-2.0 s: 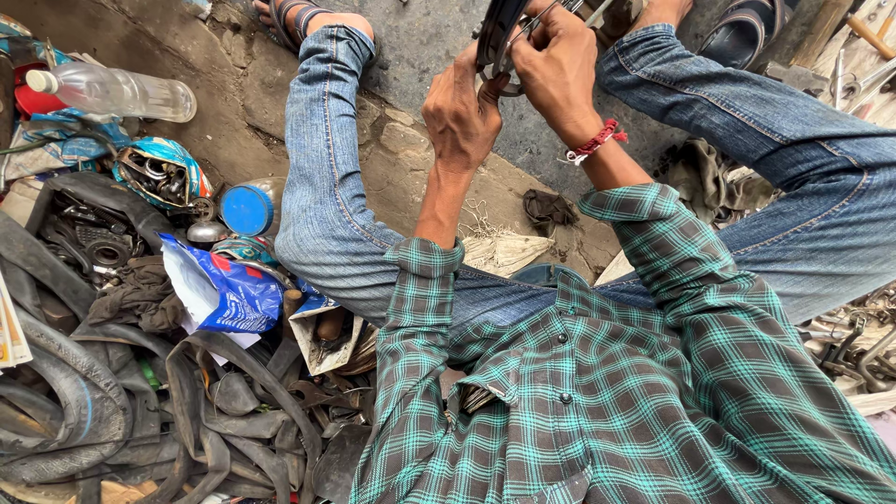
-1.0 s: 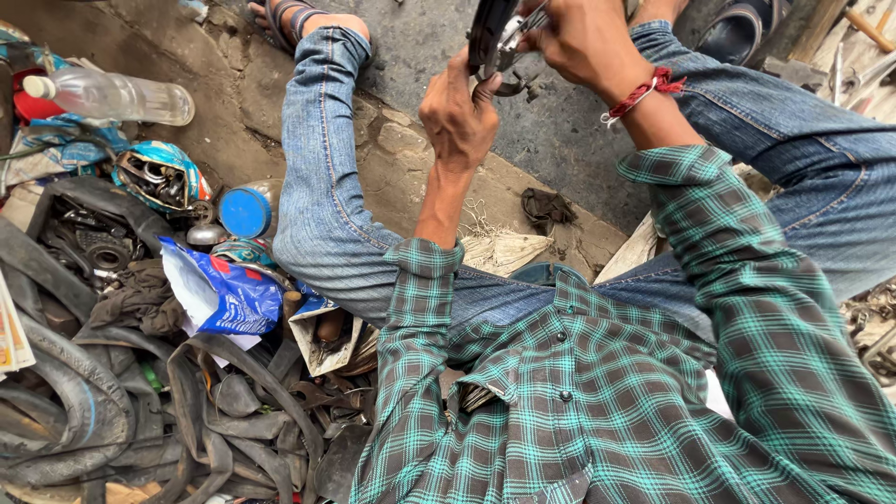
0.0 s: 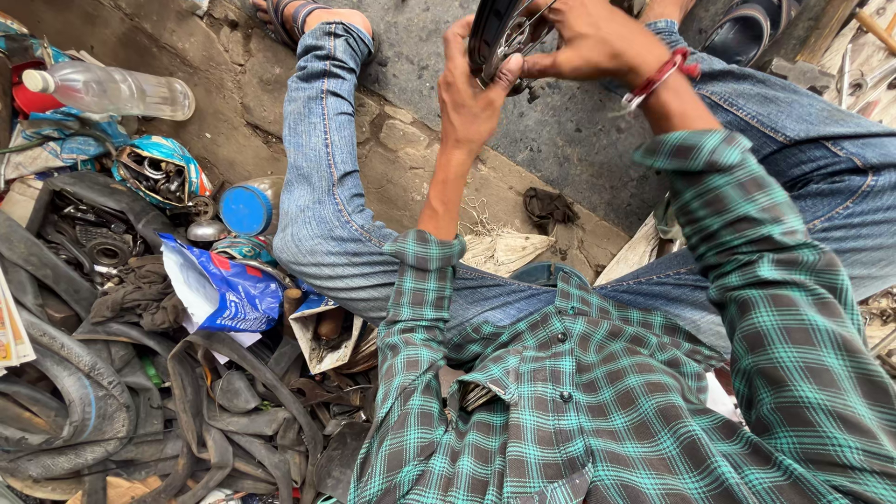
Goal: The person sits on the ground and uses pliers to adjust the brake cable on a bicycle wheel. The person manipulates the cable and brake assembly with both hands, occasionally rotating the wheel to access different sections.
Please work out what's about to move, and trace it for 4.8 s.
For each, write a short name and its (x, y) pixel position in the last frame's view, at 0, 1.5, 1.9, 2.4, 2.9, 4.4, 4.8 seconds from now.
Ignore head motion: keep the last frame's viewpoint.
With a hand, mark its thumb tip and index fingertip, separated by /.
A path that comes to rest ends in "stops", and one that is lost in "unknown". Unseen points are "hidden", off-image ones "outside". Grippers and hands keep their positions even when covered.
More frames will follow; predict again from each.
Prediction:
black bicycle wheel without tyre: (504, 34) (514, 30) (503, 36) (498, 29) (504, 28) outside outside
left hand: (518, 57)/(479, 25) (527, 74)/(500, 31) (522, 65)/(493, 35) (512, 60)/(478, 26) (511, 69)/(484, 36) (515, 80)/(495, 66) (511, 86)/(494, 62)
right hand: (525, 66)/(527, 24) (523, 47)/(518, 19) (544, 48)/(517, 25) (530, 33)/(511, 17) (532, 39)/(537, 16) (540, 53)/(518, 38) (535, 56)/(533, 35)

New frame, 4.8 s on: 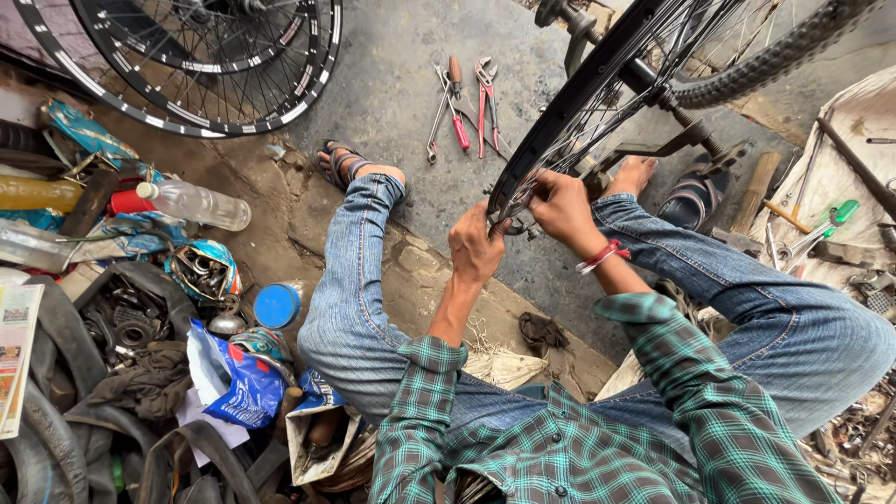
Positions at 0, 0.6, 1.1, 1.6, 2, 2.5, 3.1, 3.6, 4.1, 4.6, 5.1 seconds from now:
black bicycle wheel without tyre: (609, 87) (610, 68) (612, 76) (614, 81) (613, 83) (613, 84) (610, 78) (601, 84) (541, 148) (540, 157) (535, 154)
right hand: (526, 201)/(524, 187) (534, 202)/(523, 195) (519, 203)/(514, 193) (535, 195)/(522, 187) (521, 204)/(533, 165) (531, 203)/(524, 180) (528, 202)/(522, 186) (523, 194)/(519, 170) (530, 191)/(518, 182) (550, 191)/(554, 176) (528, 180)/(524, 175)

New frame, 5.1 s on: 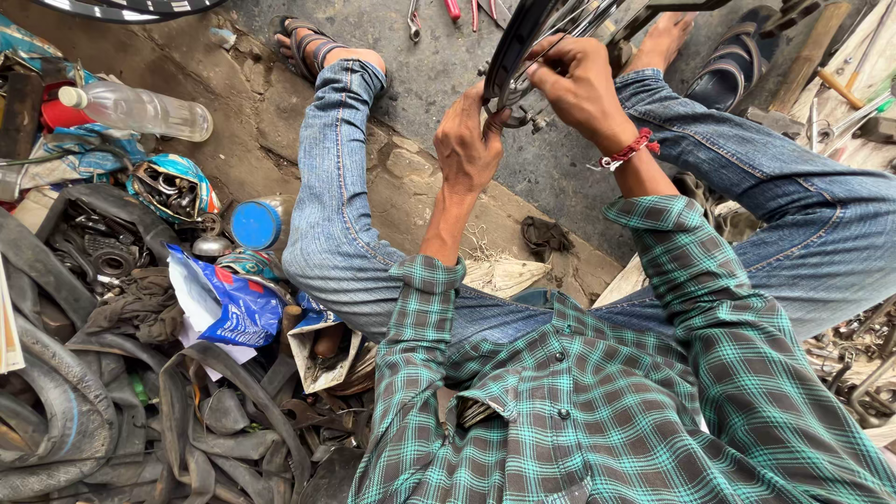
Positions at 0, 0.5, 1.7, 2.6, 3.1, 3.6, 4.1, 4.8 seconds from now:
black bicycle wheel without tyre: (543, 31) (542, 35) outside outside outside outside outside outside
small round metal spoke key: (528, 73) (521, 83) (517, 88) (533, 87) (524, 101) (520, 101) hidden hidden
left hand: (510, 106)/(489, 79) (510, 109)/(489, 81) (502, 129)/(484, 116) (510, 124)/(494, 103) (503, 119)/(486, 103) (506, 119)/(489, 96) (506, 114)/(488, 87) (504, 117)/(493, 90)
right hand: (532, 66)/(528, 60) (526, 75)/(520, 71) (533, 101)/(511, 80) (539, 99)/(521, 90) (521, 103)/(525, 40) (526, 95)/(513, 60) (539, 81)/(528, 75) (527, 92)/(528, 84)

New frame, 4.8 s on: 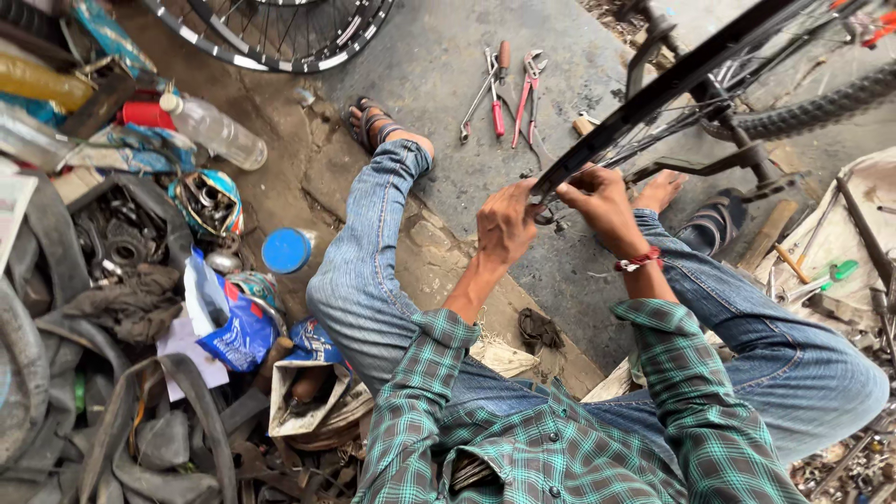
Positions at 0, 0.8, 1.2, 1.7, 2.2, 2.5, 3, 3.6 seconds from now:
black bicycle wheel without tyre: (679, 87) (679, 84) (654, 109) (634, 108) (693, 67) (696, 75) (697, 79) (696, 83)
right hand: (559, 189)/(560, 183) (559, 189)/(566, 166) (561, 186)/(569, 171) (594, 164)/(605, 157) (557, 186)/(557, 168) (564, 180)/(564, 167) (553, 185)/(553, 185) (555, 191)/(556, 173)

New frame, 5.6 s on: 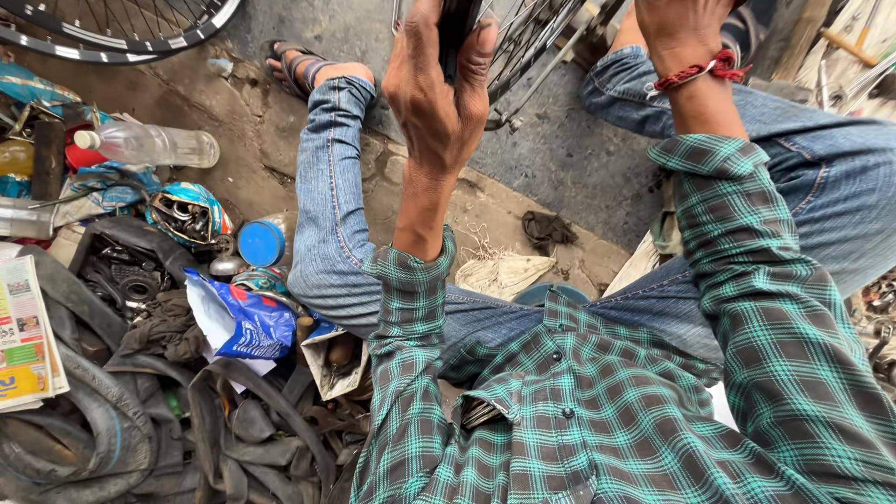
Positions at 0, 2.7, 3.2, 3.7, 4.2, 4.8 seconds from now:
black bicycle wheel without tyre: (511, 42) (511, 22) outside outside outside outside
left hand: (487, 27)/outside (471, 112)/(445, 104) (480, 115)/(455, 101) (478, 115)/(459, 100) (481, 113)/(459, 98) (476, 103)/(454, 83)

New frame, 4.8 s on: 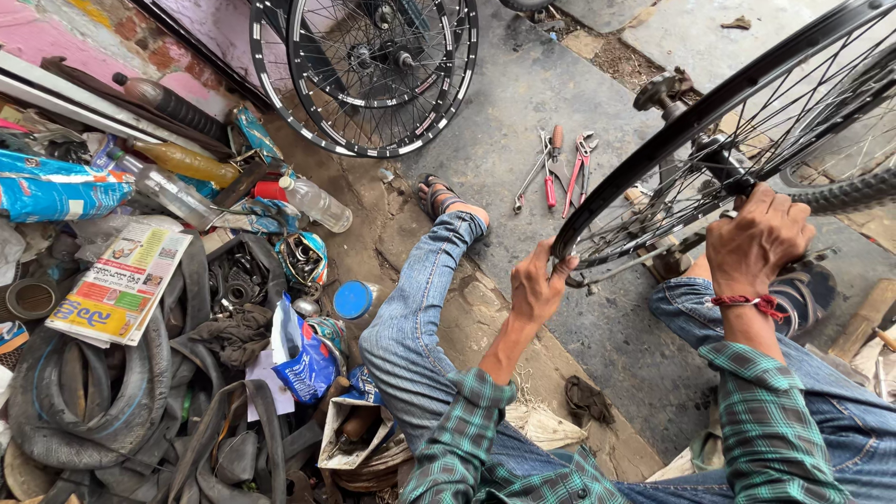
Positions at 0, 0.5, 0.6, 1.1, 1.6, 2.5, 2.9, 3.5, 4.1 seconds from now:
black bicycle wheel without tyre: (721, 160) (727, 165) (730, 165) (742, 189) (730, 184) (757, 204) (758, 213) (757, 204) (756, 216)
dark metal wheel truing stand: (686, 227) (687, 229) (690, 225) (661, 206) (682, 217) (660, 219) (658, 225) (678, 214) (674, 218)
left hand: (577, 256)/(564, 240) (593, 247)/(584, 228) (604, 261)/(593, 242) (638, 318)/(626, 296) (575, 243)/(564, 226) (671, 353)/(649, 342) (665, 367)/(644, 361) (635, 315)/(620, 302) (621, 327)/(607, 314)
right hand: (756, 223)/(757, 211) (767, 231)/(774, 218) (774, 226)/(776, 216) (743, 214)/(770, 219) (757, 245)/(767, 235) (791, 220)/(792, 223) (792, 227)/(790, 241) (784, 247)/(798, 231) (774, 263)/(783, 245)

